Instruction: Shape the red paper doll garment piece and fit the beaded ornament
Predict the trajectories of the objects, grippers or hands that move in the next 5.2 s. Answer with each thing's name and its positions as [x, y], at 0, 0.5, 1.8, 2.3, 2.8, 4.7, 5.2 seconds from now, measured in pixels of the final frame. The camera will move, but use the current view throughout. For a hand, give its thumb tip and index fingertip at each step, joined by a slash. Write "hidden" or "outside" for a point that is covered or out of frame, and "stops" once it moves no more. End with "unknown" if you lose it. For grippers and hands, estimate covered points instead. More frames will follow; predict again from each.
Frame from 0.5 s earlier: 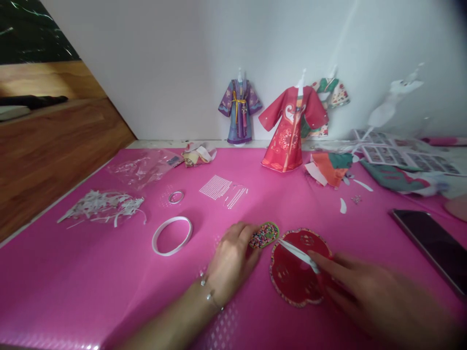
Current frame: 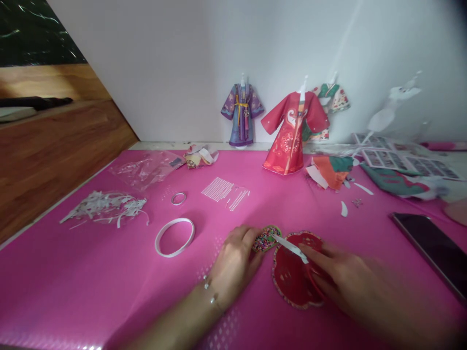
red-handled scissors: [309, 263] [303, 258] [314, 271] [329, 300] [349, 342] hidden [334, 291]
left hand: [262, 248]/[266, 236] [261, 250]/[267, 235] [256, 248]/[263, 234] [285, 294]/[292, 297] [291, 314]/[297, 316] [291, 312]/[299, 315] [263, 250]/[268, 249]

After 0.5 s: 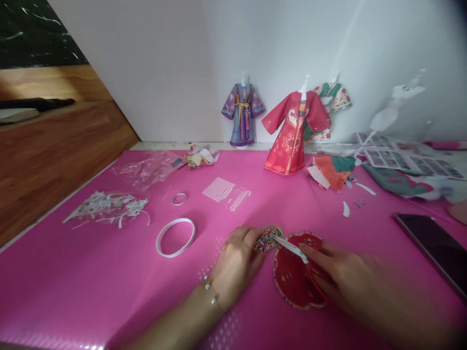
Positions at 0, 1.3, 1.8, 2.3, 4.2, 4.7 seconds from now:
red-handled scissors: [304, 259] [316, 272] [331, 302] [352, 344] hidden [336, 293]
left hand: [262, 250]/[268, 236] [257, 248]/[264, 234] [286, 295]/[293, 298] [293, 315]/[299, 317] [293, 313]/[300, 317] [264, 251]/[270, 250]
right hand: [313, 265]/[298, 250] [338, 290]/[311, 268] unknown

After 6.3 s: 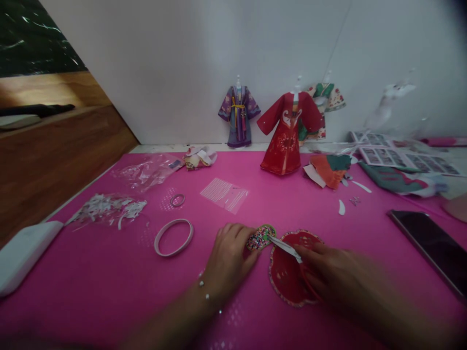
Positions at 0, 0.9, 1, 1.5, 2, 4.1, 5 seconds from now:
red-handled scissors: [299, 259] [298, 258] [300, 259] [298, 266] [296, 267] [342, 338] [340, 336]
left hand: [256, 248]/[257, 236] [256, 249]/[257, 237] [256, 248]/[258, 237] [256, 243]/[263, 238] [257, 243]/[262, 244] [284, 315]/[289, 314] [284, 313]/[291, 313]
right hand: [308, 267]/[291, 253] [311, 266]/[293, 253] [313, 266]/[293, 251] [310, 273]/[289, 256] [309, 271]/[289, 257] outside/[344, 333] outside/[341, 332]

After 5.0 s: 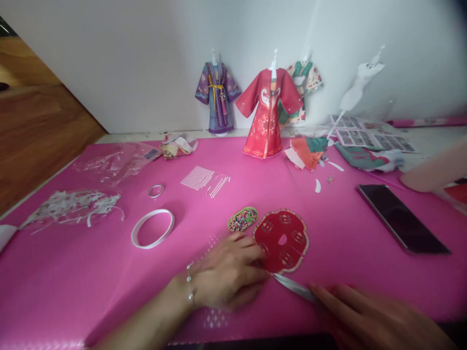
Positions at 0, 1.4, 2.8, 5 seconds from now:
red-handled scissors: [312, 296] hidden [314, 243] hidden
left hand: [265, 284]/[271, 283] [262, 285]/[270, 283] [240, 226]/[239, 210] [231, 230]/[233, 205]

